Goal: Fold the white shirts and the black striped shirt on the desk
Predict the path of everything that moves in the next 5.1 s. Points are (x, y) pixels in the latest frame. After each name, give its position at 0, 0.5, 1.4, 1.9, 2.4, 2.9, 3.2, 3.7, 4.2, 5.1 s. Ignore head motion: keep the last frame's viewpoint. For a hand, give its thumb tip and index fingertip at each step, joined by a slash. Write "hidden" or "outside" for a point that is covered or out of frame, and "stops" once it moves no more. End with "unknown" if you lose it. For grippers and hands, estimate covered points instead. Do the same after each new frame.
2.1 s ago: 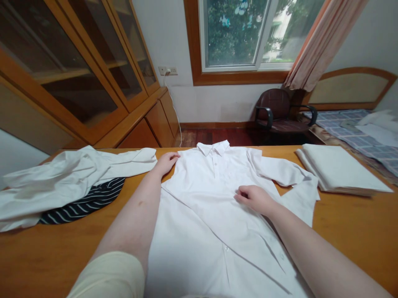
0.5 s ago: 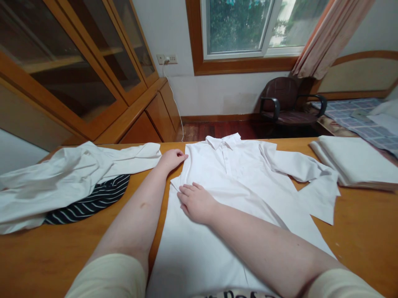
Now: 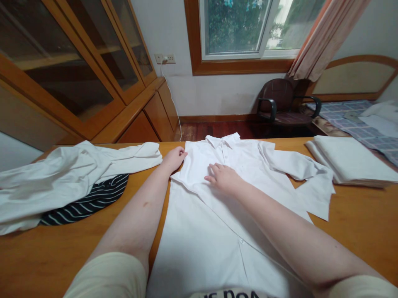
white collared button-up shirt: (231, 205) (232, 207) (230, 212) (227, 211) (226, 210) (226, 209) (231, 208) (235, 212) stops
left hand: (186, 153)/(185, 153) (175, 186)/(183, 171) (178, 181)/(181, 180) (178, 179)/(181, 178) (177, 178)/(182, 175) (179, 178)/(186, 175) (179, 178)/(184, 177) (177, 179)/(184, 177) (180, 177)/(184, 171) (186, 181)/(190, 175)
right hand: (205, 178)/(208, 167) (215, 182)/(216, 168) (193, 146)/(198, 148) (192, 147)/(196, 149) (196, 144)/(199, 147) (193, 147)/(199, 149) (198, 149)/(202, 151) (225, 176)/(232, 178) (244, 187)/(251, 192) (251, 192)/(257, 199)

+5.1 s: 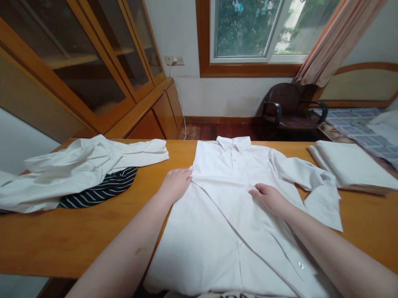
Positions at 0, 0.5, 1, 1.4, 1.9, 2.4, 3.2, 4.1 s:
left hand: (190, 177)/(193, 172) (186, 170)/(184, 171) (182, 166)/(180, 164) (210, 166)/(205, 154) (214, 170)/(205, 152) (209, 164)/(206, 155) (179, 167)/(179, 166) (182, 166)/(181, 167)
right hand: (251, 191)/(256, 197) (248, 188)/(253, 194) (247, 189)/(251, 193) (258, 211)/(260, 208) (291, 261)/(279, 242) (288, 253)/(284, 240) (278, 217)/(281, 218) (238, 208)/(233, 187)

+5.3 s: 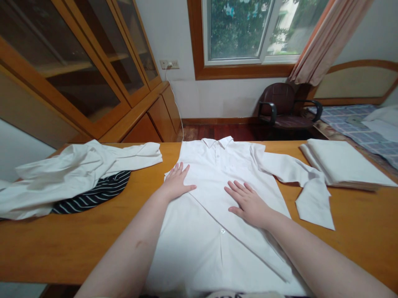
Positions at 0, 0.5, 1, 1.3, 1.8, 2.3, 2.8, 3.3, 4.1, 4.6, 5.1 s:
left hand: (195, 186)/(188, 166) (192, 178)/(188, 165) (192, 178)/(188, 165) unknown

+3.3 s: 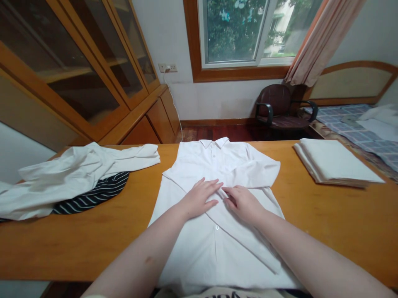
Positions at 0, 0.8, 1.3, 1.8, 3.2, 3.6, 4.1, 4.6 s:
left hand: (217, 201)/(223, 184) (206, 184)/(210, 184) (202, 191)/(206, 175) (205, 190)/(208, 191) (204, 190)/(205, 186) (199, 194)/(208, 187) (196, 187)/(192, 192) (193, 189)/(193, 191)
right hand: (227, 199)/(222, 190) (241, 188)/(237, 173) (251, 184)/(242, 177) (252, 184)/(240, 176) (250, 184)/(238, 176) (244, 190)/(229, 184) (243, 195)/(227, 188) (237, 200)/(225, 195)

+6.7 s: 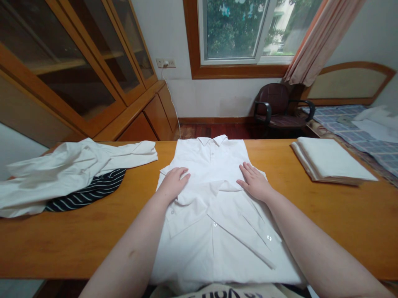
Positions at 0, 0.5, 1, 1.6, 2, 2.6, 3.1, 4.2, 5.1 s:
white collared button-up shirt: (215, 204) (216, 199) (218, 196) stops
left hand: (188, 175)/(188, 172) (192, 170)/(192, 161) (178, 159)/(181, 158) (187, 193)/(181, 194) (173, 205)/(170, 191) (179, 227)/(188, 224) (196, 226)/(201, 205) (200, 216)/(200, 209) unknown

